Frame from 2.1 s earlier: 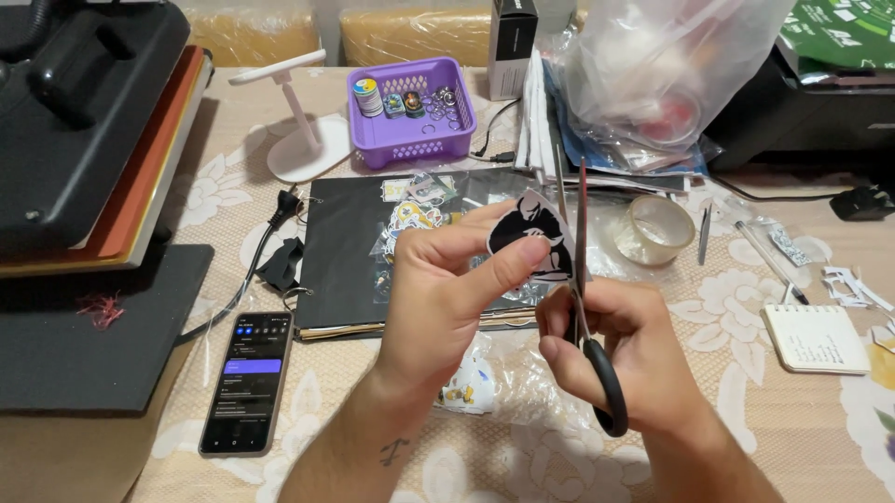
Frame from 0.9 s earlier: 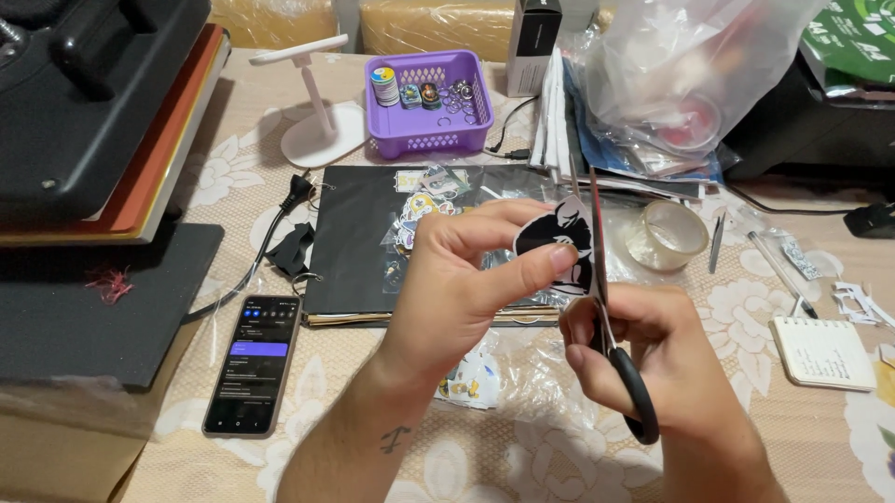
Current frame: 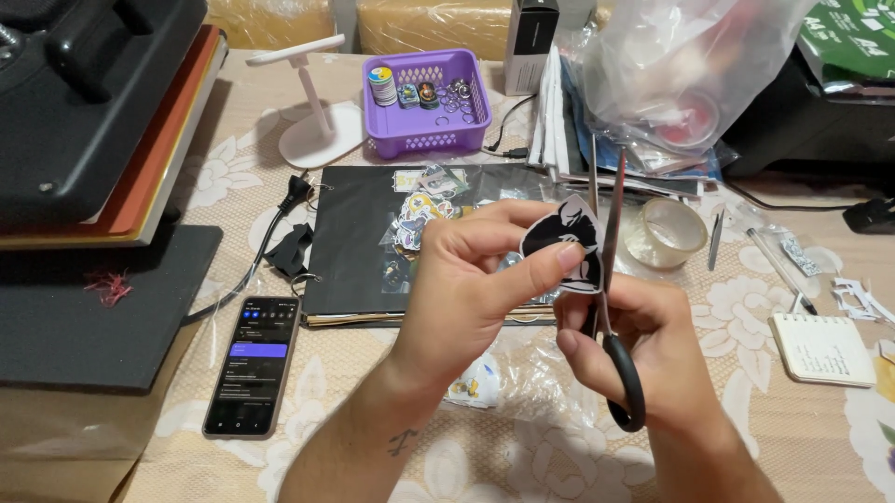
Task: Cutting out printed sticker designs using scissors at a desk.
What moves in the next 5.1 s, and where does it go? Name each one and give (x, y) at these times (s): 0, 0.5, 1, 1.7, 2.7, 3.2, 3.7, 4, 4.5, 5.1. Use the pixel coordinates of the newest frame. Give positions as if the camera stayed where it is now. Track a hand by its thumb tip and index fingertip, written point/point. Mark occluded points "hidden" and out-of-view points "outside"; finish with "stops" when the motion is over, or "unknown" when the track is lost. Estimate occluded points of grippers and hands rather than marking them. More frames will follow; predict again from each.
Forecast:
black-handled scissors: (604, 299) (603, 296) (600, 295) (598, 292) (596, 291) (613, 289) (614, 292) (612, 294) (604, 297) (649, 266)
black-and-white character sticker: (564, 245) (564, 242) (558, 239) (552, 235) (537, 224) (573, 261) (563, 252) (557, 243) (545, 237) (556, 239)
thin white paper offcut: hidden hidden hidden hidden (569, 254) hidden hidden hidden (573, 276) (589, 281)
left hand: (575, 255)/(580, 254) (573, 251)/(575, 253) (568, 244)/(573, 245) (559, 236)/(562, 245) (539, 223)/(543, 230) (577, 263)/(568, 277) (568, 252)/(569, 247) (560, 245)/(561, 243) (548, 234)/(537, 255) (560, 239)/(557, 229)
right hand: (557, 335)/(574, 336) (559, 333)/(572, 334) (556, 333)/(573, 340) (554, 337)/(573, 345) (556, 342)/(574, 348) (567, 327)/(588, 334) (569, 335)/(589, 341) (569, 334)/(588, 344) (565, 343)/(584, 350) (570, 301)/(607, 304)

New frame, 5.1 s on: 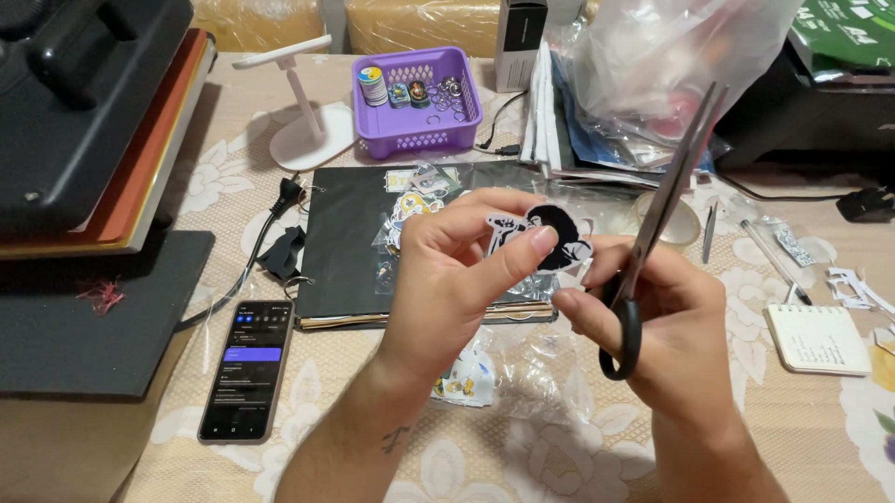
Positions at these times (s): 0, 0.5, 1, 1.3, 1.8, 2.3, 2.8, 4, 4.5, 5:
black-handled scissors: (638, 263) (835, 193) (829, 302) (742, 327) stops
black-and-white character sticker: (543, 238) (554, 214) (528, 239) (524, 257) (555, 284) (642, 253) (643, 247) (638, 264) (617, 290) (622, 279)
clear bag of colorful cut stickers: (436, 199) (436, 199) (436, 199) (436, 199) (436, 199) (436, 199) (551, 230) (569, 235) (550, 232) (519, 229)
thin white paper offcut: (573, 279) (813, 155) (855, 271) (870, 289) (870, 289) hidden hidden hidden hidden hidden
left hand: (546, 238)/(543, 227) (546, 221)/(550, 204) (512, 232)/(504, 243) (514, 285)/(526, 267) (541, 297)/(547, 267) (602, 331)/(592, 310) (593, 296)/(591, 298) (599, 275)/(599, 263) (592, 271)/(590, 257) (558, 278)/(573, 256)
right hand: (559, 299)/(596, 301) (767, 192)/(793, 200) (780, 324)/(847, 296) (749, 357)/(756, 343) (566, 282)/(570, 269) (649, 269)/(640, 268) (653, 265)/(647, 265) (647, 274)/(640, 268) (630, 294)/(622, 290) (637, 288)/(631, 283)

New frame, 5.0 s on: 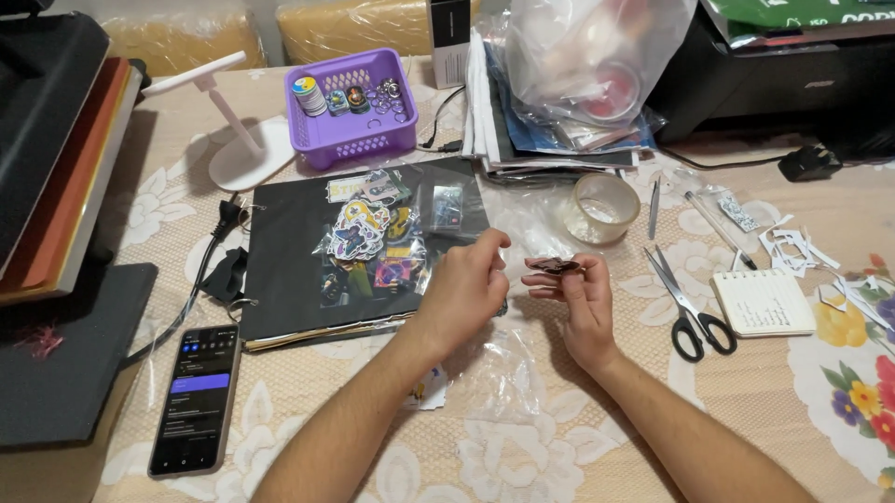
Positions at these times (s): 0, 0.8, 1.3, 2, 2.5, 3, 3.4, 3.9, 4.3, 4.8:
black-and-white character sticker: (552, 265) (538, 268) (503, 256) (379, 176) stops
clear bag of uncut stickers: (464, 373) (464, 373) (464, 373) (464, 373) (464, 373) (440, 372) (434, 365) (425, 346) (440, 336) (450, 358)
clear bag of colorful cut stickers: (415, 231) (416, 232) (408, 233) (349, 237) (402, 230) (397, 238) stops
left hand: (494, 271)/(508, 247) (490, 275)/(515, 270) (521, 319)/(526, 265) (500, 321)/(501, 273) (415, 263)/(424, 226) (409, 389)/(370, 353) (413, 377)/(390, 347) (387, 338)/(362, 305) (394, 316)/(361, 240) (432, 383)/(431, 341)
right hand: (574, 272)/(569, 268) (557, 274)/(554, 272) (523, 262)/(523, 247) (395, 196)/(389, 171) (487, 184)/(472, 169) (512, 391)/(508, 367) (504, 338)/(513, 331) (510, 327)/(501, 329) (510, 341)/(499, 327) (490, 353)/(486, 349)

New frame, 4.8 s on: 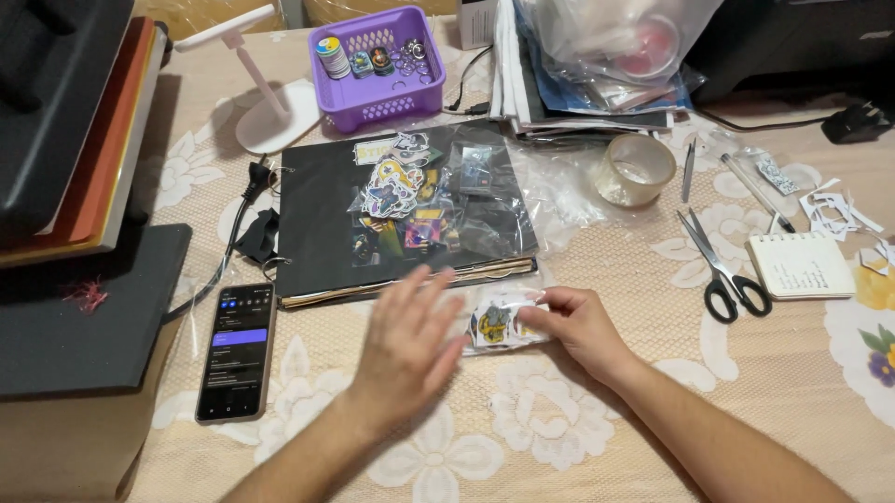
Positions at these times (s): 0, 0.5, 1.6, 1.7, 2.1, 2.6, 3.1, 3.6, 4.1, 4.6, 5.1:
black-handled scissors: (717, 267) (717, 267) (702, 255) (682, 249) (680, 255) (573, 275) (595, 268) (586, 303) (554, 297) (556, 294) (555, 285)
yellow cartoon sticker: hidden (528, 317) (505, 283) (504, 283) (500, 281) (522, 216) (521, 231) (519, 239) (519, 248) (523, 252) (526, 248)
clear bag of uncut stickers: (482, 319) (476, 336) (468, 332) stops
left hand: (468, 340)/(468, 298) (492, 367)/(493, 313) (501, 291)/(505, 273) (501, 292)/(500, 276) (498, 279)/(501, 272) (535, 231)/(527, 187) (536, 248)/(536, 227) (530, 239)/(538, 223) (530, 249)/(537, 250) (535, 251)/(537, 267) (532, 249)/(537, 261)
right hand: (521, 316)/(516, 313) (534, 305)/(527, 304) (703, 255)/(703, 252) (681, 256)/(677, 244) (685, 264)/(692, 268) (575, 284)/(581, 285) (584, 281)/(591, 268) (552, 357)/(566, 327) (514, 323)/(539, 320) (516, 319)/(539, 318) (513, 314)/(536, 316)

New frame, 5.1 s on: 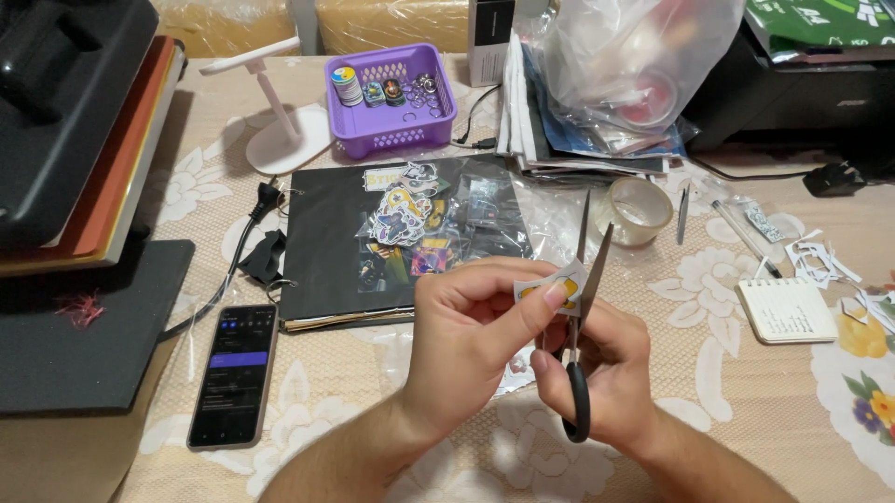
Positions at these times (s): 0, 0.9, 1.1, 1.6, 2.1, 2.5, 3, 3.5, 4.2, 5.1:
black-handled scissors: (575, 324) (572, 324) (572, 324) (578, 322) (582, 321) (581, 320) (571, 328) (556, 340) (570, 339) (569, 325)
yellow cartoon sticker: (551, 289) (547, 286) (547, 289) (552, 294) (556, 299) (552, 294) (533, 275) (526, 271) (550, 276) (549, 272)
left hand: (557, 291)/(561, 302) (558, 287)/(561, 287) (560, 291)/(563, 297) (563, 295)/(562, 304) (569, 299)/(570, 302) (562, 296)/(562, 296) (544, 282)/(543, 276) (531, 273)/(523, 269) (536, 280)/(535, 283) (536, 282)/(534, 283)
right hand: (533, 350)/(552, 353) (533, 350)/(551, 354) (533, 352)/(552, 358) (539, 345)/(556, 356) (542, 342)/(552, 343) (544, 344)/(563, 353) (533, 360)/(554, 364) (520, 370)/(547, 377) (530, 373)/(556, 374) (529, 355)/(554, 358)

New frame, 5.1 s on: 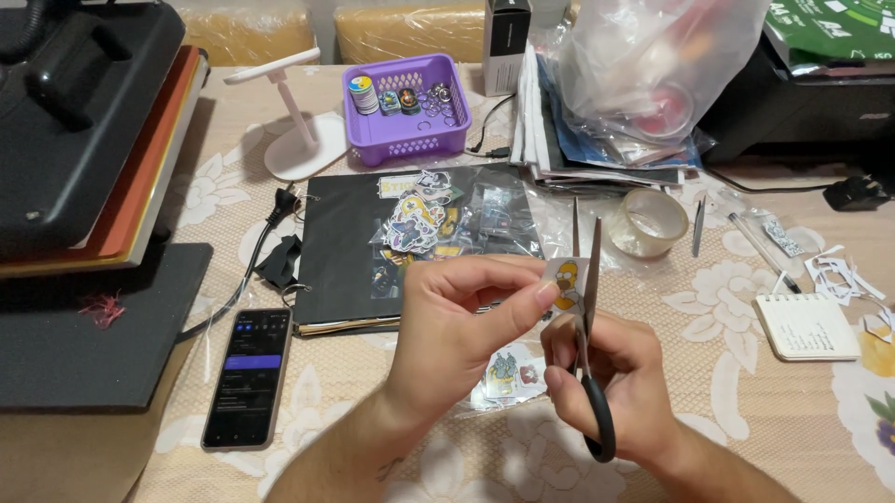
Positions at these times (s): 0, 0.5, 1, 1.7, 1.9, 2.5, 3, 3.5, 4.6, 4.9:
yellow cartoon sticker: (565, 284) (560, 284) (561, 295) (570, 298) (571, 298) (577, 295) (574, 292) (571, 291) (574, 313) (569, 309)
left hand: (553, 293)/(550, 294) (546, 287)/(547, 284) (553, 296)/(551, 296) (558, 300)/(556, 303) (558, 301)/(557, 302) (572, 301)/(561, 336) (560, 301)/(559, 304) (559, 299)/(557, 296) (559, 311)/(556, 314) (556, 304)/(554, 303)

